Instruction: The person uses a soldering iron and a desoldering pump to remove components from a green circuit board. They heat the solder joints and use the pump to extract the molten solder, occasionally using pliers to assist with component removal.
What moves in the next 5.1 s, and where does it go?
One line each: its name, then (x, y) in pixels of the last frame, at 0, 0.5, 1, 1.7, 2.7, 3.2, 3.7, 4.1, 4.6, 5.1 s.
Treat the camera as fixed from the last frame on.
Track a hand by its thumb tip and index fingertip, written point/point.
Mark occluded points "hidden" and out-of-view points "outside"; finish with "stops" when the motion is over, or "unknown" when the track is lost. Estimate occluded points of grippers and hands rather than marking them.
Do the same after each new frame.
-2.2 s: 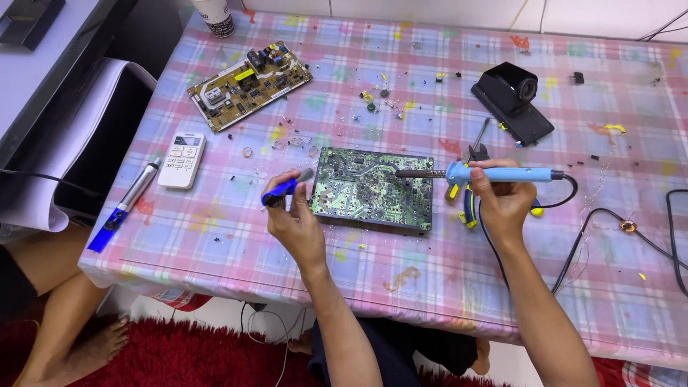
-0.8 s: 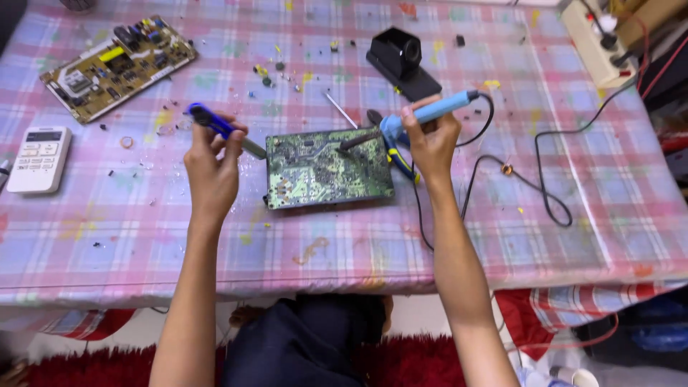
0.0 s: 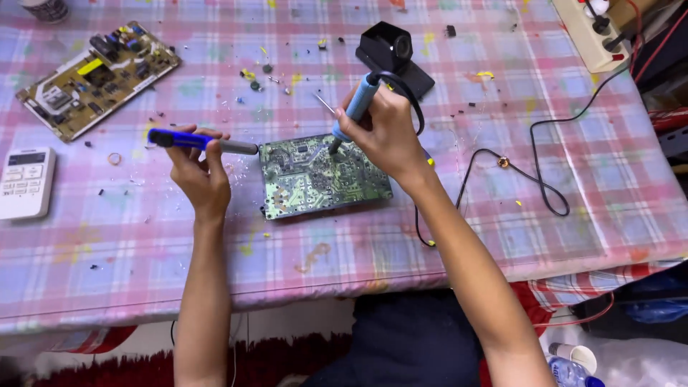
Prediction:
light blue soldering iron: (353, 114) (383, 104) (372, 113) (401, 124) (410, 117) (412, 115) (403, 118) (400, 118) (393, 120) (391, 119)
blue and silver desoldering pump: (204, 142) (208, 144) (239, 136) (274, 108) (252, 120) (258, 121) (215, 138) (208, 125) (259, 124) (245, 115)
green circuit board: (325, 174) (325, 174) (329, 186) stops
left hand: (212, 138)/(194, 128) (221, 140)/(196, 131) (245, 136)/(231, 122) (284, 114)/(275, 97) (255, 117)/(258, 98) (271, 120)/(259, 99) (190, 131)/(207, 122) (204, 120)/(175, 125) (279, 128)/(267, 111) (261, 122)/(243, 103)
right hand: (337, 109)/(344, 108) (365, 105)/(371, 102) (354, 113)/(363, 110) (385, 118)/(391, 121) (395, 123)/(403, 122) (401, 120)/(405, 116) (393, 109)/(398, 111) (389, 112)/(393, 114) (381, 112)/(386, 113) (381, 111)/(384, 113)

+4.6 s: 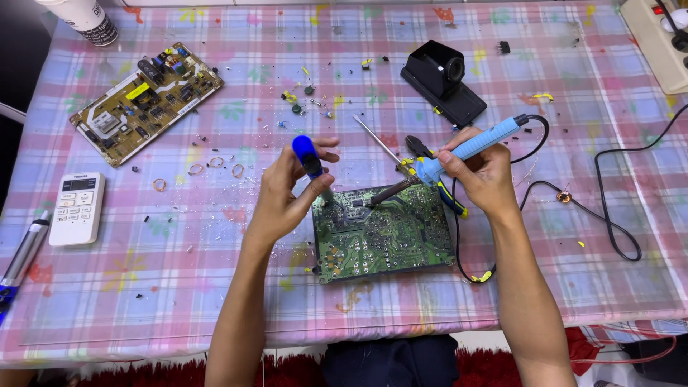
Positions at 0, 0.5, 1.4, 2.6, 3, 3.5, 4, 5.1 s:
light blue soldering iron: (451, 159) (449, 158) (447, 150) (495, 142) (494, 145) (485, 148) (466, 160) (503, 155)
blue and silver desoldering pump: (313, 169) (298, 157) (314, 172) (320, 176) (385, 251) (343, 211) (296, 177) (286, 198)
green circuit board: (383, 232) (383, 232) (383, 232) (383, 232) (383, 232) (382, 210) stops
left hand: (334, 173)/(323, 154) (314, 164)/(296, 145) (329, 182)/(312, 158) (337, 182)/(324, 167) (399, 281)/(403, 254) (360, 229)/(354, 202) (310, 181)/(286, 161) (301, 210)/(265, 192)
right hand: (439, 151)/(443, 151) (439, 150)/(441, 150) (445, 133)/(447, 134) (492, 125)/(494, 130) (487, 128)/(490, 133) (477, 132)/(479, 137) (454, 151)/(457, 152) (518, 139)/(521, 148)

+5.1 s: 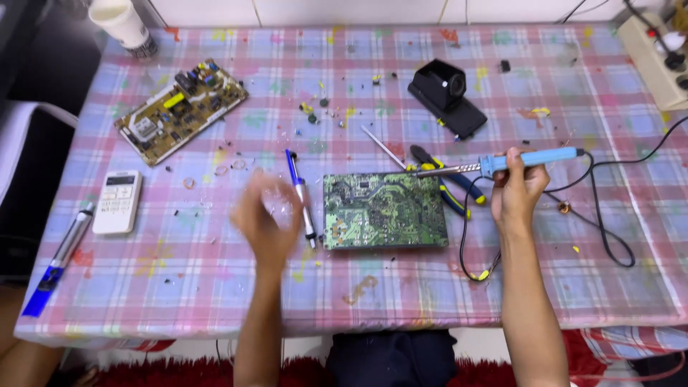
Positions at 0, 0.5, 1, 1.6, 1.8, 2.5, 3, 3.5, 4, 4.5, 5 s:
light blue soldering iron: (497, 163) (496, 166) (496, 163) (482, 169) (474, 170) (467, 171) (450, 149) (434, 142) (429, 143) (420, 141) (405, 139)
blue and silver desoldering pump: (301, 197) (301, 197) (301, 197) (298, 198) (267, 154) (265, 161) (246, 178) (237, 189) (240, 193) (234, 184) (299, 181)
right hand: (510, 150)/(513, 158) (510, 149)/(512, 156) (510, 147)/(513, 155) (493, 152)/(497, 160) (480, 154)/(483, 160) (475, 154)/(477, 160) (434, 150)/(441, 147) (417, 146)/(421, 142) (414, 147)/(416, 141) (404, 151)/(407, 147) (389, 153)/(392, 144)

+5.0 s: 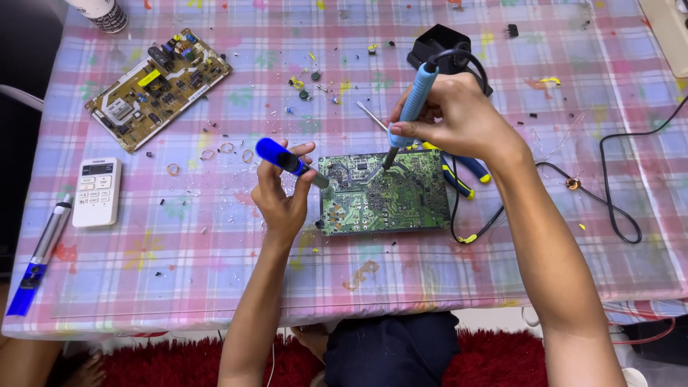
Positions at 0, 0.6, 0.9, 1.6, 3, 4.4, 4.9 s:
light blue soldering iron: (410, 114) (420, 117) (419, 121) (426, 143) (451, 215) (478, 142) (450, 164)
blue and silver desoldering pump: (294, 164) (317, 164) (327, 165) (321, 166) (315, 164) (298, 172) (299, 175)
left hand: (312, 171)/(284, 147) (330, 173)/(308, 151) (335, 173)/(313, 154) (331, 173)/(312, 156) (328, 170)/(308, 156) (318, 174)/(290, 164) (317, 176)/(289, 164)
right hand: (391, 131)/(394, 120) (401, 133)/(404, 125) (398, 136)/(401, 127) (407, 154)/(413, 146) (444, 222)/(443, 218) (485, 126)/(487, 135) (451, 146)/(452, 153)

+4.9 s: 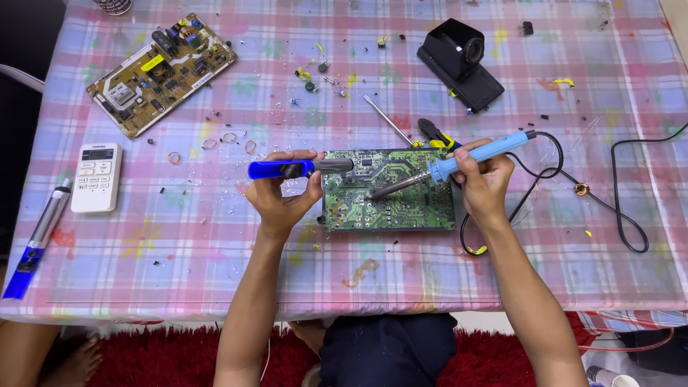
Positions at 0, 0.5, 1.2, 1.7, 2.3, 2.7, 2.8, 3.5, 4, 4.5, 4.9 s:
light blue soldering iron: (457, 163) (508, 148) (510, 141) (498, 135) (568, 145) (566, 150) (564, 150) (554, 146) (499, 140) stops
blue and silver desoldering pump: (302, 169) (303, 169) (372, 216) (377, 214) (311, 173) (298, 148) (296, 147) (294, 149) (315, 168) stops
left hand: (320, 170)/(291, 156) (321, 170)/(294, 157) (383, 232)/(378, 204) (387, 228)/(385, 204) (330, 184)/(314, 163) (311, 155)/(293, 136) (311, 155)/(293, 137) (311, 156)/(295, 142) (325, 173)/(319, 157) stops
right hand: (459, 144)/(459, 152) (514, 133)/(517, 139) (519, 124)/(521, 132) (508, 121)/(508, 127) (579, 129)/(582, 138) (572, 132)/(572, 143) (570, 132)/(569, 143) (561, 131)/(558, 142) (513, 124)/(509, 133) stops

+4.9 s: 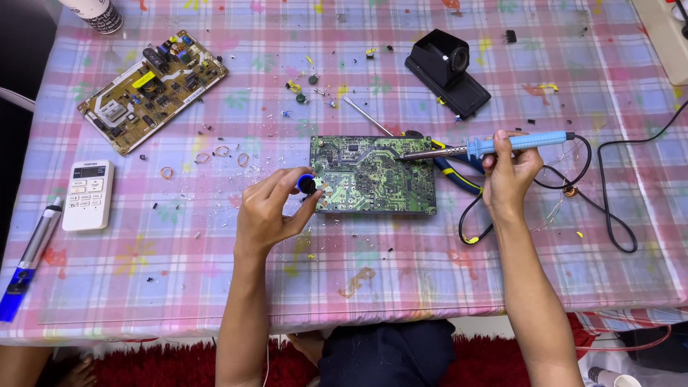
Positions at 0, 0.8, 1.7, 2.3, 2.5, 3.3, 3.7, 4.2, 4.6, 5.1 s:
blue and silver desoldering pump: (307, 185) (343, 140) (349, 148) (349, 147) (348, 147) (350, 148) stops
left hand: (317, 189)/(312, 172) (351, 150)/(336, 130) (357, 155)/(343, 137) (359, 157)/(345, 138) stops

